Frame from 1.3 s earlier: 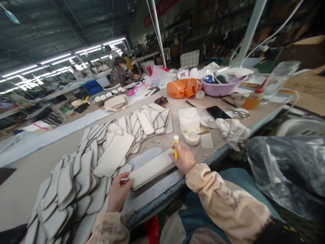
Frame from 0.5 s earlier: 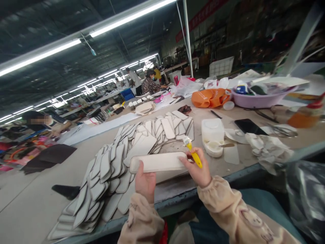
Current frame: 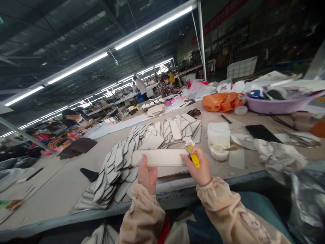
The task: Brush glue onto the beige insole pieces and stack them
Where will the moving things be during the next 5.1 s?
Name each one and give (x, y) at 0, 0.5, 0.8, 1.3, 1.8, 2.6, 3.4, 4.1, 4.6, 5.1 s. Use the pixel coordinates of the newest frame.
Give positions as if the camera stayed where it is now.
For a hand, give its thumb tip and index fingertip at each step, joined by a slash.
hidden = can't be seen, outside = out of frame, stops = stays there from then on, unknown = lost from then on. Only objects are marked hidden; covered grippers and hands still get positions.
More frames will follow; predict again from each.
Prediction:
yellow glue brush: (193, 155) (199, 155) (198, 155) (196, 154) (189, 156) (188, 157) (187, 156) (183, 158) hidden hidden
beige insole with dark rim: (160, 158) (164, 160) (164, 161) (163, 160) (156, 160) (156, 164) (156, 163) (141, 167) (114, 158) (112, 158)
left hand: (146, 155)/(146, 149) (146, 153)/(148, 148) (140, 154)/(146, 149) (139, 155)/(144, 150) (138, 156)/(143, 152) (142, 158)/(144, 154) (140, 161)/(142, 156) (132, 159)/(131, 156) (114, 148)/(114, 147) unknown
right hand: (184, 156)/(192, 156) (188, 157)/(197, 156) (187, 157)/(196, 155) (185, 158)/(193, 156) (181, 160)/(189, 156) (179, 162)/(188, 157) (178, 161)/(186, 157) (175, 163)/(184, 158) unknown

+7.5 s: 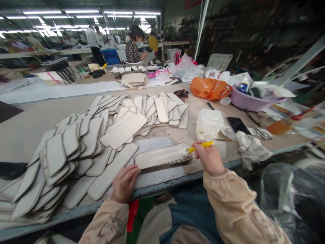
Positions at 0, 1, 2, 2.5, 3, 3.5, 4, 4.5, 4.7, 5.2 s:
yellow glue brush: (199, 147) (201, 145) (192, 150) (202, 148) (216, 142) (220, 141) (217, 142) (209, 138) (196, 141) (197, 138)
thin beige insole piece: (124, 131) (124, 131) (124, 131) (124, 131) (124, 131) (129, 129) (127, 129) (132, 154) (154, 160) (165, 155)
left hand: (137, 173)/(139, 170) (137, 173)/(139, 170) (137, 173)/(139, 170) (136, 173)/(139, 170) (119, 150)/(118, 144) (120, 145)/(119, 143) (116, 144)/(117, 145) (114, 145)/(119, 145) (117, 147)/(123, 145) (140, 147)/(139, 144)
right hand: (195, 144)/(195, 153) (195, 143)/(193, 146) (186, 148)/(185, 151) (197, 144)/(197, 149) (212, 138)/(209, 139) (216, 137)/(213, 139) (213, 137)/(210, 139) (204, 140)/(202, 137) (188, 149)/(190, 143) (185, 144)/(193, 140)

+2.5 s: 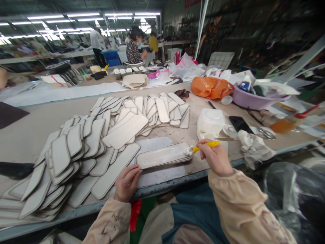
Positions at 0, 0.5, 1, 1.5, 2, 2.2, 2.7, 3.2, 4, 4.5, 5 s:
yellow glue brush: (203, 147) (217, 141) (221, 140) (218, 141) (210, 138) (197, 141) (198, 137) (188, 138) stops
thin beige insole piece: (126, 131) (126, 131) (130, 129) (129, 129) (133, 154) (154, 159) (166, 154) (164, 155) stops
left hand: (138, 172)/(141, 169) (122, 150)/(120, 144) (122, 145)/(121, 143) (118, 144)/(119, 145) (116, 145)/(122, 145) (119, 147)/(126, 145) (142, 147)/(141, 144) (144, 150)/(144, 150) (139, 165)/(137, 157) (141, 170)/(142, 164) (140, 171)/(141, 164)
right hand: (199, 144)/(198, 149) (213, 137)/(211, 138) (217, 136)/(214, 139) (215, 137)/(211, 139) (205, 140)/(203, 136) (189, 148)/(192, 142) (187, 144)/(194, 140) (180, 144)/(183, 141) stops

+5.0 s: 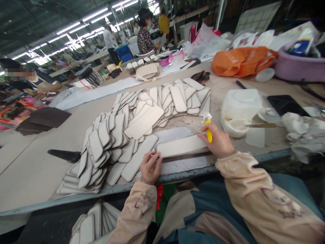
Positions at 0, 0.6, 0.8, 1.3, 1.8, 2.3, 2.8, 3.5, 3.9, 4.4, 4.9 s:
yellow glue brush: (208, 129) (211, 126) (214, 126) (211, 125) (209, 127) (209, 127) (208, 127) (208, 132) (214, 130) (218, 132) (210, 139)
beige insole with dark rim: hidden hidden hidden hidden hidden hidden hidden hidden (182, 146) (170, 145) (169, 150)
thin beige insole piece: (181, 146) (181, 145) (183, 145) (182, 144) (180, 145) (181, 145) (179, 145) (179, 146) (182, 146) (170, 144) (169, 149)
left hand: (160, 160)/(160, 153) (160, 159)/(161, 153) (160, 159)/(161, 153) (160, 159)/(161, 153) (157, 157)/(156, 150) (159, 150)/(157, 145) (159, 150)/(156, 146) (161, 149)/(155, 146) (160, 148)/(154, 147) (144, 138)/(145, 132) (147, 138)/(149, 133)
right hand: (200, 135)/(203, 130) (204, 133)/(206, 128) (206, 133)/(207, 128) (204, 133)/(205, 128) (203, 133)/(204, 129) (203, 133)/(204, 129) (200, 133)/(200, 130) (200, 139)/(201, 135) (206, 137)/(209, 131) (202, 140)/(213, 135) (197, 144)/(205, 141)

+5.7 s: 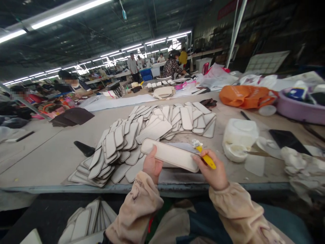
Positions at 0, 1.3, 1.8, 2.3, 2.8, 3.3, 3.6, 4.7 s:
yellow glue brush: (205, 155) (194, 163) (191, 161) (188, 159) (185, 157) (186, 156) (217, 156) (216, 158)
beige insole with dark rim: (170, 155) (166, 161) (113, 140) (116, 139) (118, 139) stops
thin beige insole piece: (170, 155) (166, 161) (113, 140) (116, 139) (118, 139) stops
left hand: (156, 145)/(156, 142) (158, 155)/(156, 151) (112, 134)/(111, 131) (135, 137)/(134, 133) (161, 167)/(163, 164) stops
right hand: (194, 158)/(200, 157) (184, 166)/(190, 163) unknown

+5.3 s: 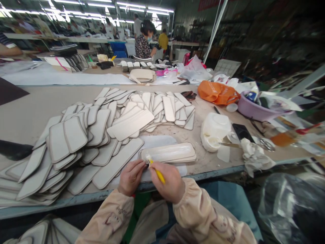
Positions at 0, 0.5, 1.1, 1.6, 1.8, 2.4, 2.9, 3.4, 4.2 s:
yellow glue brush: (156, 170) (205, 149) (201, 148) (186, 150) (176, 151) (201, 149) (227, 146) (231, 143) (218, 142)
thin beige insole piece: (131, 125) (131, 125) (131, 125) (131, 125) (131, 125) (131, 125) (131, 125) (137, 120) (180, 150)
left hand: (144, 167)/(147, 163) (145, 166)/(147, 164) (145, 166)/(146, 164) (145, 167)/(147, 163) (145, 167)/(147, 163) (145, 167)/(148, 164) (133, 135)/(132, 131) (128, 129)/(128, 129) (154, 150)/(153, 143)
right hand: (152, 170)/(149, 172) (201, 145)/(199, 150) (198, 144)/(195, 148) (181, 147)/(180, 151) (175, 147)/(172, 151) (198, 145)/(194, 148) (223, 141)/(217, 142) (227, 140)/(221, 138) (205, 143)/(213, 142)

